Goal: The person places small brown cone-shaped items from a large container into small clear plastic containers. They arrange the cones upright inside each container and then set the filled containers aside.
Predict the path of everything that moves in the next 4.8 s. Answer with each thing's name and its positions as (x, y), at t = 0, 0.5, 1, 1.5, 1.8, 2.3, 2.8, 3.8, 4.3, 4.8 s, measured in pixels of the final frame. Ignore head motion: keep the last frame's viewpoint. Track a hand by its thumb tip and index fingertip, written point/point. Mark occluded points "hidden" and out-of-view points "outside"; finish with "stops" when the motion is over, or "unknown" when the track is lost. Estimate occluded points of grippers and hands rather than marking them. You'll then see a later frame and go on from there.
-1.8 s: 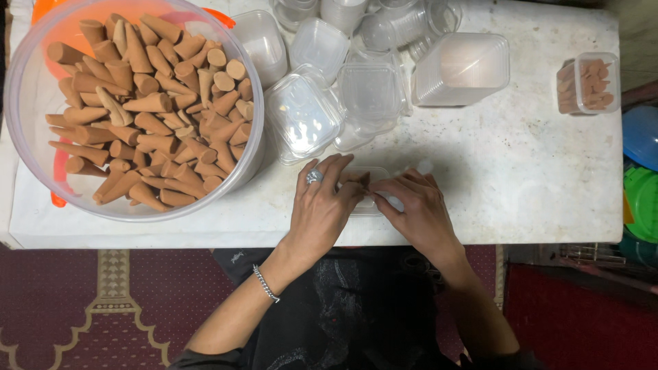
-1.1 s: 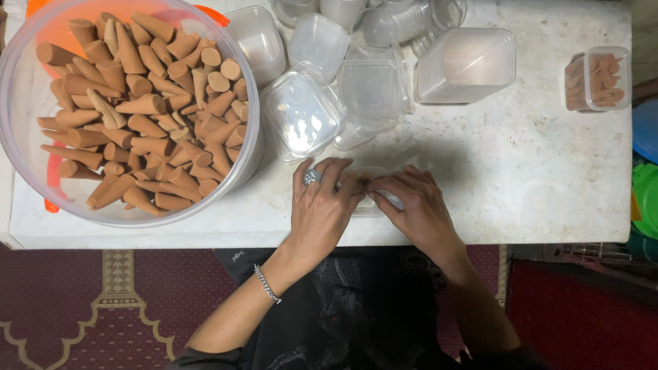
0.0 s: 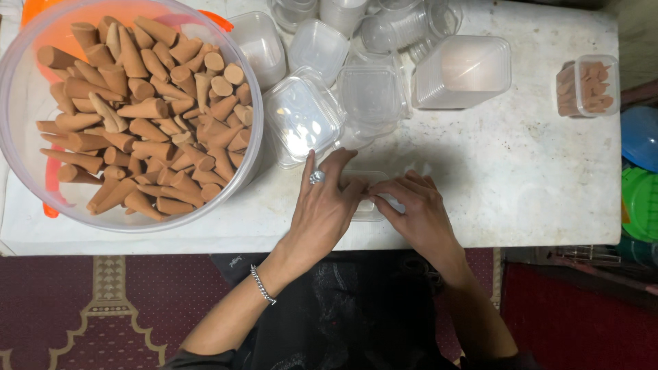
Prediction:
brown cone: hidden hidden hidden hidden hidden hidden hidden hidden (168, 97) (311, 162)
left hand: (362, 192)/(359, 187) (362, 195)/(357, 189) (351, 206)/(344, 190) (341, 213)/(336, 194) (338, 210)/(332, 191) (326, 228)/(322, 208) (188, 281)/(180, 263) (57, 132)/(39, 145) (38, 130)/(50, 139) (203, 260)/(194, 258)
right hand: (373, 195)/(369, 192) (373, 193)/(368, 193) (378, 197)/(376, 189) (373, 196)/(369, 192) (370, 194)/(363, 192) (375, 196)/(371, 187) (305, 189)/(305, 180) (124, 121)/(125, 109) (174, 99)/(162, 80) (326, 158)/(326, 145)

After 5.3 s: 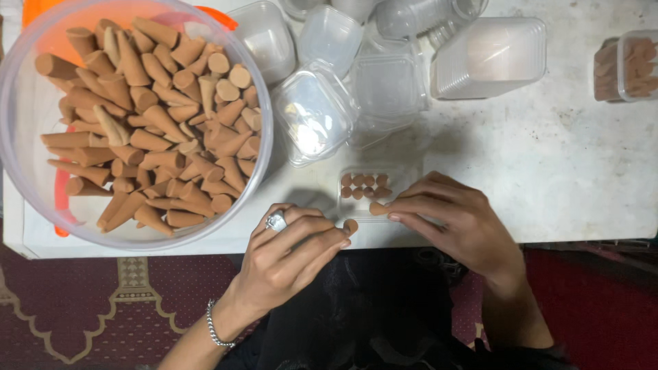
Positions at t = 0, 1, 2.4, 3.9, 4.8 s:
brown cone: (378, 209) (360, 204) (343, 196) hidden hidden
brown cone: (351, 226) hidden hidden (353, 209) (353, 209)
left hand: (350, 234)/(341, 236) (351, 214)/(348, 211) (348, 225)/(341, 179) (301, 277)/(312, 256) (128, 156)/(141, 150)
right hand: (390, 223)/(379, 206) (364, 210)/(356, 209) (348, 210)/(344, 209) (345, 215)/(331, 192) (182, 111)/(203, 107)

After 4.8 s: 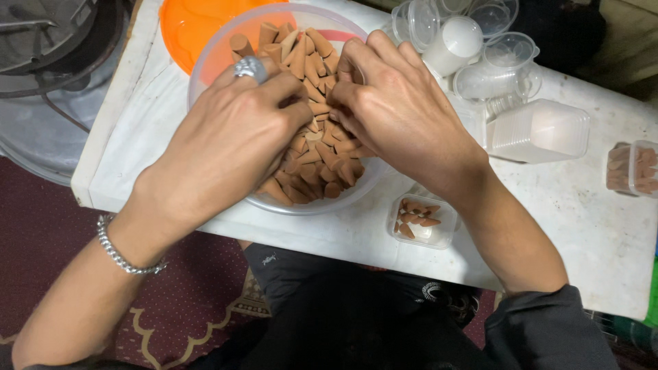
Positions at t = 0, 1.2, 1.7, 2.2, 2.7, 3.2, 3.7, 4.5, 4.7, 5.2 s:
brown cone: hidden (396, 125) (493, 190) (466, 222) (445, 229) (437, 231) (443, 232) hidden hidden hidden
brown cone: hidden (343, 140) (440, 217) (444, 222) (422, 230) (423, 228) (423, 226) (413, 228) (411, 229) (405, 230)
left hand: (280, 130)/(291, 127) (344, 147)/(359, 122) (469, 222)/(474, 207) (469, 221)/(467, 218) (440, 231)/(442, 231) (433, 233)/(431, 233) (437, 236)/(440, 230) (421, 246)/(422, 186) (422, 246)/(417, 186) (424, 248)/(414, 189)
right hand: (334, 105)/(350, 106) (411, 128)/(425, 126) (515, 198)/(521, 188) (485, 235)/(482, 222) (458, 238)/(454, 236) (446, 233)/(443, 240) (460, 230)/(450, 231) (446, 233)/(443, 240) (458, 236)/(449, 238) (452, 234)/(441, 234)

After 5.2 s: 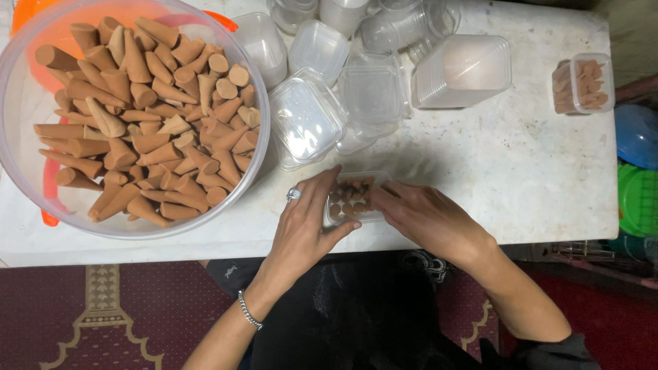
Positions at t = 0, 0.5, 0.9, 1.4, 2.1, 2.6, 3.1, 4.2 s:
brown cone: hidden hidden hidden hidden hidden hidden (147, 31) (303, 206)
left hand: (359, 228)/(338, 168) (356, 225)/(340, 167) (356, 229)/(345, 175) (236, 274)/(237, 264) (74, 96)/(80, 63) (107, 31)/(89, 63) (104, 39)/(86, 41) (299, 215)/(302, 213)
right hand: (387, 207)/(377, 208) (385, 205)/(381, 212) (387, 210)/(386, 208) (341, 180)/(340, 167) (192, 82)/(201, 73) (197, 88)/(193, 68) (192, 95)/(181, 82) (340, 158)/(343, 143)

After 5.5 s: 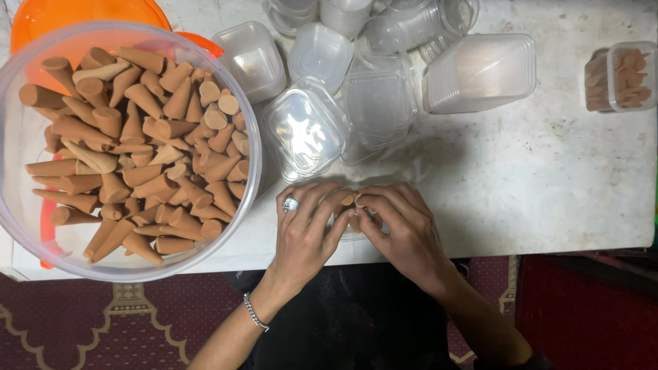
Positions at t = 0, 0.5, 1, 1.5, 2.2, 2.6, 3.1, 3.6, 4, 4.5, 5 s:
brown cone: hidden hidden hidden hidden hidden hidden (67, 173) (219, 305) (345, 239) (350, 220) (348, 214)
brown cone: hidden hidden hidden hidden hidden hidden (147, 108) (271, 162) (374, 207) (365, 219) (361, 216)
left hand: (353, 210)/(351, 192) (352, 218)/(347, 202) (340, 223)/(335, 201) (289, 327)/(291, 310) (162, 128)/(128, 135) (119, 130)/(119, 146) (41, 186)/(15, 182) (195, 339)/(177, 341) (343, 253)/(341, 246) (350, 227)/(349, 224) (350, 222)/(347, 221)
right hand: (360, 208)/(358, 206) (379, 197)/(369, 197) (379, 200)/(362, 196) (353, 177)/(341, 174) (184, 104)/(182, 109) (151, 109)/(163, 102) (125, 114)/(128, 93) (253, 166)/(252, 173) (381, 217)/(381, 207) (367, 221)/(364, 222) (362, 219)/(359, 219)

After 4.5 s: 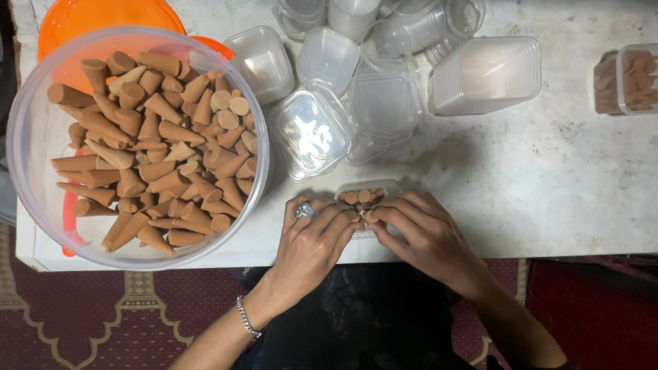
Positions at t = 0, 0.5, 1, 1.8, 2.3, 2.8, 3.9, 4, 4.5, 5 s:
pale tan cone: (111, 154) (111, 154) (111, 154) (111, 154) (111, 154) (111, 154) hidden hidden (96, 170) (52, 176)
pale tan cone: (128, 78) (128, 78) (128, 78) (128, 78) (128, 78) (128, 78) (128, 78) (128, 78) (127, 85) (115, 70)
left hand: (356, 224)/(356, 222) (356, 219)/(353, 218) (353, 217)/(352, 213) (334, 229)/(335, 222) (253, 303)/(251, 286) (114, 302)/(112, 290) (73, 151)/(63, 147) (80, 152)/(65, 158) (69, 186)/(19, 203) outside
right hand: (373, 218)/(370, 220) (368, 217)/(365, 217) (368, 215)/(367, 215) (395, 199)/(388, 195) (394, 178)/(389, 175) (281, 145)/(280, 151) (132, 111)/(139, 98) (142, 112)/(150, 102) (108, 86)/(116, 89) (92, 85)/(37, 57)

